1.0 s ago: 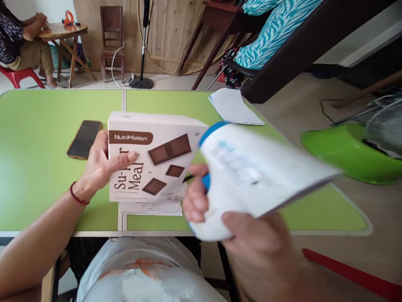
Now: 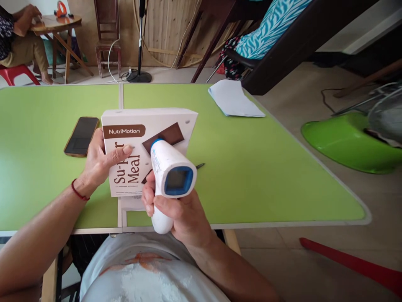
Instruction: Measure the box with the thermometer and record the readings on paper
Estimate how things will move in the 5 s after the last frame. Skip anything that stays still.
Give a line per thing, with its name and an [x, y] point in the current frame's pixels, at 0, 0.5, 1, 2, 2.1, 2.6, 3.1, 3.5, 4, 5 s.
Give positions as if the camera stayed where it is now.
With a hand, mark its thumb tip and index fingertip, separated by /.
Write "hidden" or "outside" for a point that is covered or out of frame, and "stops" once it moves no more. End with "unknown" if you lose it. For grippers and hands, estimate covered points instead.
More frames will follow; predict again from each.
white NutriMotion meal box: [148, 151] [148, 150] [130, 115] [138, 121] stops
white and blue infrared thermometer: [170, 180] [170, 180] [197, 139] [182, 149] stops
black pen: [200, 166] [200, 166] [200, 166] [200, 166] [200, 166] [201, 168] [201, 177] [196, 179] [197, 180] [200, 178]
left hand: [131, 148]/[120, 133] [132, 148]/[121, 133] [124, 142]/[102, 110] unknown
right hand: [148, 201]/[153, 196] [145, 202]/[149, 194] [188, 157]/[186, 138] [190, 160]/[184, 157] [195, 168]/[189, 172] [178, 169]/[177, 169] [170, 177]/[172, 178] [168, 177]/[172, 182] stops

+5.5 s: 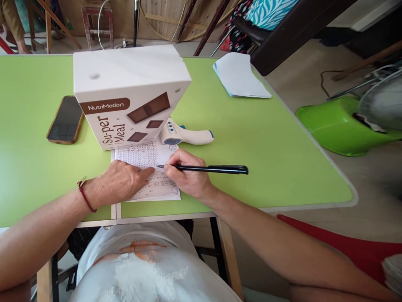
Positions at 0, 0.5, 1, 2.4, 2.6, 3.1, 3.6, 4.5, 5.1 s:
white NutriMotion meal box: [130, 98] [130, 98] [130, 98] hidden [136, 122] [140, 128] [140, 128] [139, 128] [121, 89]
white and blue infrared thermometer: [183, 134] [183, 134] [183, 134] [275, 72] [245, 156] [161, 162] [157, 158] [159, 159] [202, 119]
black pen: [203, 169] [203, 168] [206, 168] [199, 160] stops
right hand: [168, 166]/[172, 170] [168, 164]/[172, 169] [169, 164]/[174, 170] [215, 128]/[228, 99] [205, 184]/[196, 148] [140, 187]/[143, 174] [133, 178]/[137, 167] [136, 180]/[141, 171] [194, 141]/[190, 118]

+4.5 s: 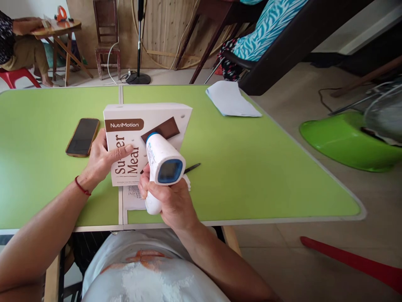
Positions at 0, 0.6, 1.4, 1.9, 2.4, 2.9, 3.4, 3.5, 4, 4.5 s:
white NutriMotion meal box: [146, 143] [132, 116] [139, 122] stops
white and blue infrared thermometer: [162, 168] [197, 137] [183, 147] stops
black pen: [191, 169] [191, 169] [191, 169] [208, 167] [199, 178] [196, 179] [198, 178] stops
left hand: [133, 146]/[123, 133] [124, 145]/[106, 112] [127, 151]/[101, 122] [145, 184]/[150, 185] stops
right hand: [143, 184]/[147, 178] [193, 155]/[188, 135] [194, 167]/[187, 171] [180, 169]/[177, 168] [171, 177]/[175, 182] [169, 178]/[174, 182] [170, 178]/[174, 182] stops

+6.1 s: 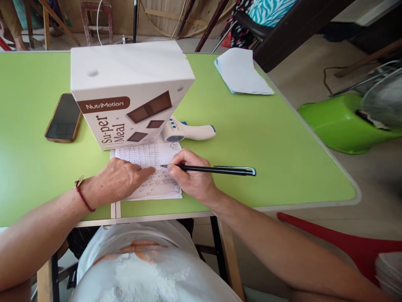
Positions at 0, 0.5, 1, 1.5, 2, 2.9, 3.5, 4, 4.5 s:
white NutriMotion meal box: [130, 96] [130, 96] [130, 96] [130, 96] [130, 96] [118, 101] [138, 133] stops
white and blue infrared thermometer: [187, 130] [187, 130] [187, 130] [187, 130] [187, 130] [178, 148] [166, 174] [159, 169] [162, 168]
black pen: [209, 169] [208, 168] [206, 169] [204, 183] [183, 167] [204, 161] stops
left hand: [136, 173]/[145, 173] [138, 173]/[145, 173] [137, 172]/[144, 174] [137, 174]/[143, 175] [136, 155]/[129, 151] [111, 122]/[84, 85] [121, 130]/[110, 116] [118, 130]/[114, 114] [120, 132]/[116, 118]
right hand: [171, 165]/[177, 171] [170, 165]/[175, 170] [169, 165]/[175, 170] [190, 154]/[182, 157] [201, 144]/[192, 144] unknown

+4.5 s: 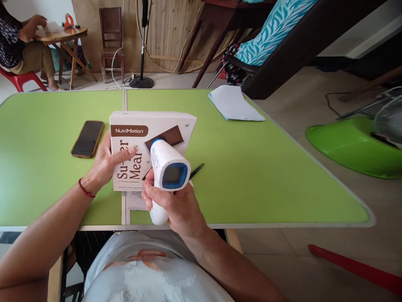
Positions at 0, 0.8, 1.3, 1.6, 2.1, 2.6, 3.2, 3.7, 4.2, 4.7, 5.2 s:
white NutriMotion meal box: [150, 150] [151, 151] [145, 132] [138, 126] [142, 128] stops
white and blue infrared thermometer: [166, 174] [166, 176] [188, 152] [195, 144] [182, 150] [188, 150] stops
black pen: [197, 170] [197, 170] [197, 170] [197, 170] [197, 170] [187, 179] [206, 175] [201, 179] [201, 181] [203, 182] [205, 182]
left hand: [136, 149]/[132, 139] [138, 149]/[131, 138] [133, 147]/[123, 122] [133, 146]/[112, 113] [133, 147]/[121, 115] unknown

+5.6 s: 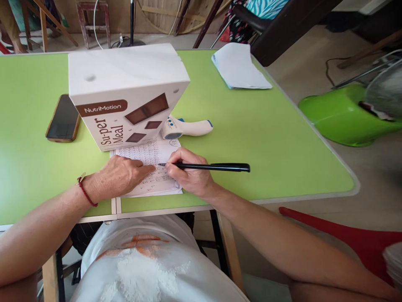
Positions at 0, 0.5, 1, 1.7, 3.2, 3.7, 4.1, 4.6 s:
white NutriMotion meal box: [127, 97] [127, 97] [127, 97] [127, 97] hidden [124, 110] [136, 125] [136, 126]
white and blue infrared thermometer: [184, 128] [184, 128] [184, 128] [184, 128] [174, 130] hidden [161, 157] [154, 154]
black pen: [205, 166] [208, 164] [208, 164] [207, 164] [187, 161] stops
right hand: [168, 165]/[173, 169] [170, 164]/[175, 169] [172, 164]/[176, 169] [171, 164]/[174, 169] [187, 138]/[175, 117] [221, 137]/[231, 112] [138, 179]/[140, 169] [132, 172]/[140, 174]

